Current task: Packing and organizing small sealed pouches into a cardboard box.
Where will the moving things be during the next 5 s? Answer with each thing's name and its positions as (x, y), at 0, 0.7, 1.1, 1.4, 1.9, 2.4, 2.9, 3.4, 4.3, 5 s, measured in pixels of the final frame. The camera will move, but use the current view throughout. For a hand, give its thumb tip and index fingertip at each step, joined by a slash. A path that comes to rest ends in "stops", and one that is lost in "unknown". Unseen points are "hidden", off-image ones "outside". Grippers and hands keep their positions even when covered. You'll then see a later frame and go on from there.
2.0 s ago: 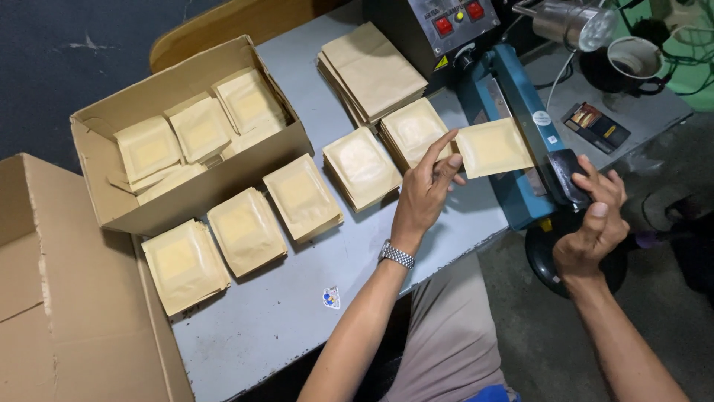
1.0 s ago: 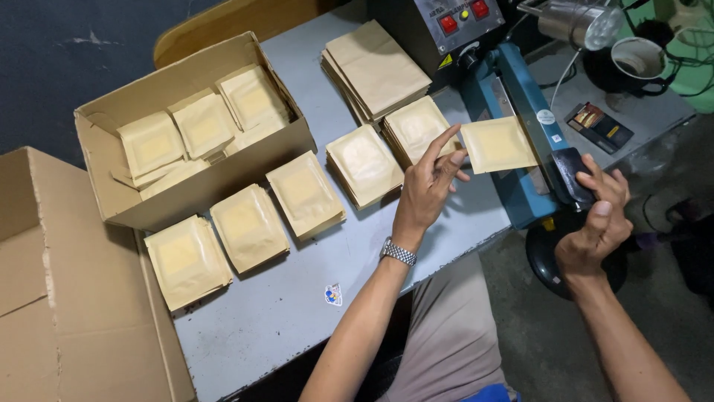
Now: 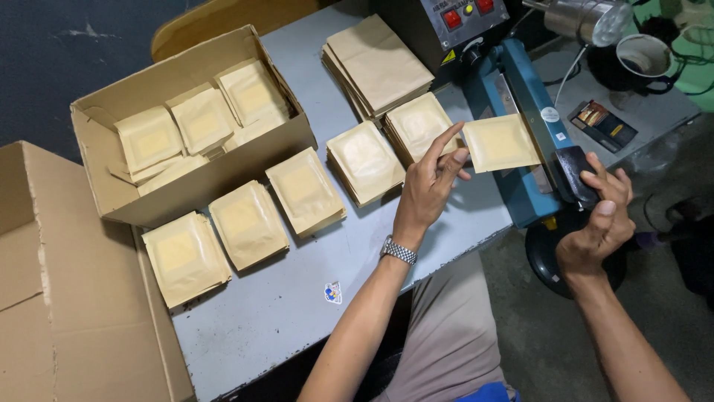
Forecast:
tan paper pouch: (501, 143) (496, 135) (457, 130) (458, 116) (466, 114) (442, 97) (375, 140) (264, 174) (273, 195) (264, 196)
blue heat sealer arm with black handle: (549, 118) (549, 120) (552, 117) (557, 110) (571, 100) (571, 100) (571, 100) (571, 100) (571, 100) hidden
left hand: (463, 155)/(460, 123) (457, 165)/(459, 141) (427, 144)/(420, 137) (420, 144)/(420, 150) (424, 146)/(426, 154) (405, 139)/(411, 149) (337, 163)/(341, 153) (222, 154)/(232, 187) (235, 175)/(256, 184) (216, 172)/(233, 195)
right hand: (608, 209)/(581, 175) (615, 201)/(585, 173) (611, 198)/(591, 169) (625, 182)/(607, 154) (661, 215)/(661, 197) (491, 107)/(506, 71) (373, 102)/(380, 113) (269, 124)/(271, 141) (280, 143)/(286, 166) (270, 144)/(284, 165)

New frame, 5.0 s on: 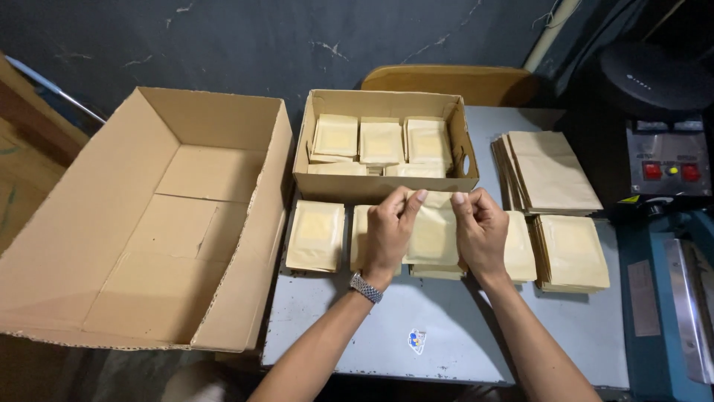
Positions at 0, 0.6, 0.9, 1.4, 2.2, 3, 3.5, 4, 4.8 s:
tan paper pouch: (435, 228) (425, 238) (434, 239) (438, 229) (441, 227) (440, 225) (424, 202) (436, 170) (455, 183)
left hand: (421, 191)/(416, 214) (429, 191)/(428, 209) (430, 193)/(436, 210) (431, 200)/(425, 212) (432, 202)/(419, 217) (431, 202)/(420, 215) (405, 187)/(405, 188) (435, 202)/(423, 192) (442, 209)/(436, 214)
right hand: (461, 191)/(459, 212) (441, 215)/(438, 196) (453, 208)/(455, 218) (445, 206)/(451, 211) (446, 203)/(450, 207) (454, 195)/(457, 203) (449, 198)/(434, 220) (444, 197)/(453, 185) (450, 193)/(454, 196)

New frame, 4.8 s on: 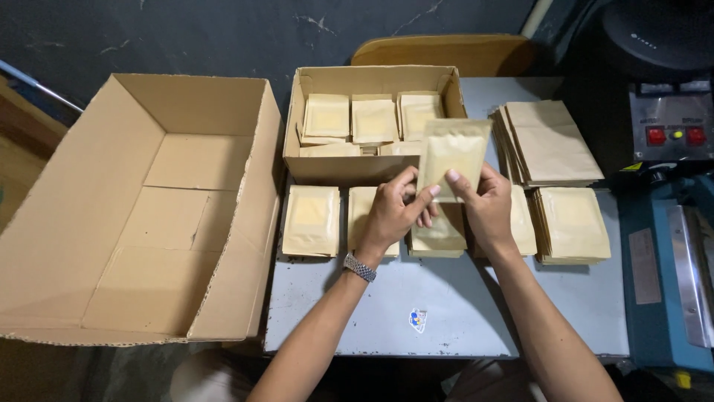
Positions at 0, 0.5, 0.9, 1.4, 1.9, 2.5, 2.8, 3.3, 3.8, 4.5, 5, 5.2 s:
tan paper pouch: (452, 160) (463, 168) (449, 166) (430, 190) (432, 197) (464, 165) (470, 163) (462, 190) (438, 213) stops
left hand: (439, 188)/(433, 193) (435, 185)/(438, 198) (420, 168)/(430, 173) (409, 169)/(400, 131) (411, 167)/(416, 168) (427, 192)/(427, 175) (430, 192)/(430, 179) (401, 173)/(404, 167) (409, 193)/(411, 186) (419, 201)/(416, 197) stops
right hand: (447, 171)/(451, 174) (480, 150)/(465, 166) (446, 171)/(459, 183) (452, 183)/(440, 170) (443, 179)/(447, 161) (485, 155)/(497, 140) (490, 152)/(506, 137) (474, 171)/(480, 159) (445, 197)/(446, 181) (448, 201)/(453, 179) stops

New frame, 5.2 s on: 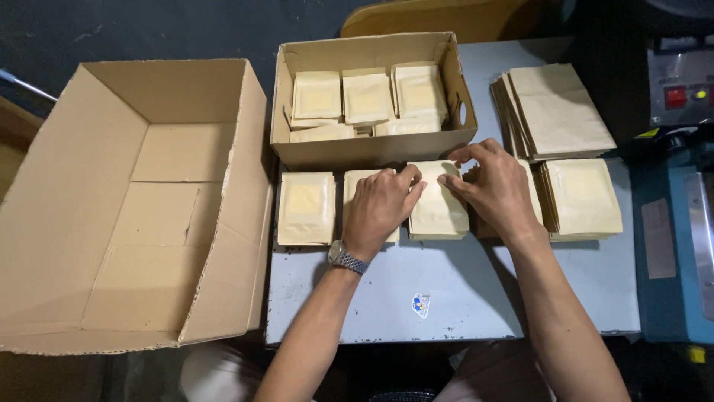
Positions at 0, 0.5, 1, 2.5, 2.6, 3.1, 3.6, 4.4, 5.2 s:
tan paper pouch: hidden hidden hidden (396, 120) (390, 137) (402, 161) (412, 158) (429, 148) (405, 167)
left hand: (418, 185)/(413, 185) (404, 160)/(401, 161) (338, 143)/(331, 136) (309, 129)/(332, 135) (311, 131)/(341, 139) (349, 138)/(352, 147) (357, 147)/(371, 165) (383, 152)/(383, 173) (350, 147)/(373, 172)
right hand: (446, 180)/(451, 161) (443, 167)/(446, 158) (437, 143)/(436, 139) (420, 96)/(419, 91) (420, 117)/(420, 106) (449, 127)/(428, 139) (464, 130)/(447, 144) (485, 124)/(461, 144) (452, 137)/(437, 142)

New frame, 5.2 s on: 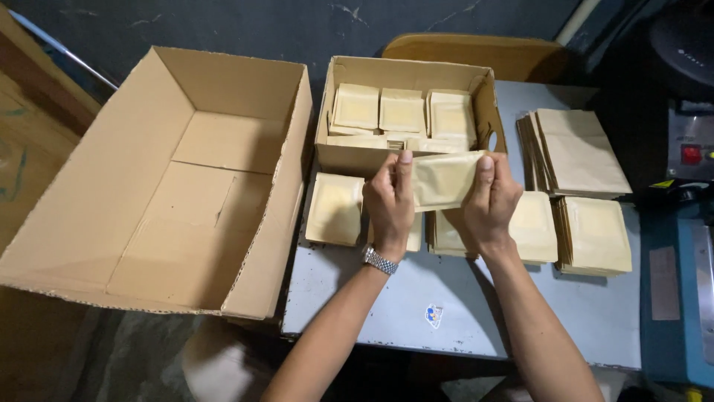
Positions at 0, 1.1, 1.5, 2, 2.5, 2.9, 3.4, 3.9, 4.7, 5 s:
tan paper pouch: (446, 181) (444, 183) (441, 183) (441, 183) (470, 163) (399, 150) (437, 177) (459, 154) (574, 281) (648, 300)
left hand: (403, 154)/(416, 181) (407, 161)/(405, 195) (398, 160)/(404, 194) (403, 161)/(404, 183) (458, 185)/(425, 195) (380, 146)/(381, 157) (427, 160)/(417, 156) (429, 163)/(421, 154) (547, 275)/(534, 266) (618, 287)/(614, 278)
right hand: (493, 159)/(475, 163) (490, 164)/(470, 166) (491, 164)/(472, 166) (487, 165)/(468, 166) (526, 159)/(501, 167) (444, 171)/(444, 174) (453, 165)/(455, 162) (500, 152)/(497, 159) (634, 319)/(595, 321) outside

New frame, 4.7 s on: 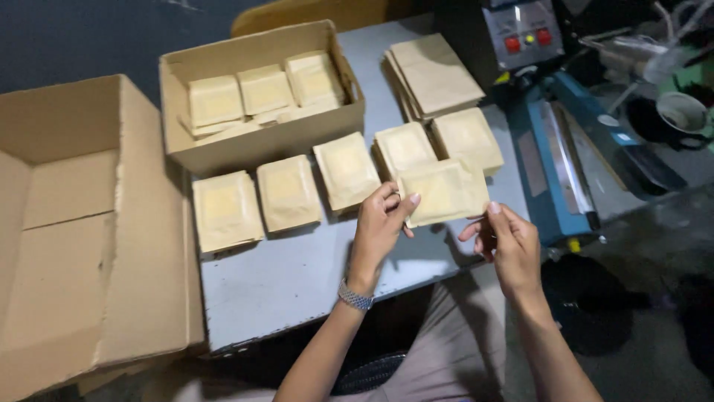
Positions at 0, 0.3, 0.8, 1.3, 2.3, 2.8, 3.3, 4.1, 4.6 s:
tan paper pouch: (443, 192) (504, 184) (556, 170) (554, 164) (559, 157) (555, 158) stops
blue heat sealer arm with black handle: (612, 128) (612, 128) (620, 127) (601, 141) (597, 139) stops
left hand: (419, 196)/(411, 193) (476, 182)/(477, 176) (535, 166)/(525, 175) (535, 154)/(519, 147) (518, 175)/(530, 138) (513, 172)/(526, 135) (507, 176)/(526, 137) (514, 181)/(536, 144) (514, 178)/(532, 143)
right hand: (493, 204)/(470, 219) (602, 223)/(585, 228) (674, 180)/(663, 164) (637, 206)/(627, 189) (663, 220)/(616, 193) (650, 219)/(613, 196) stops

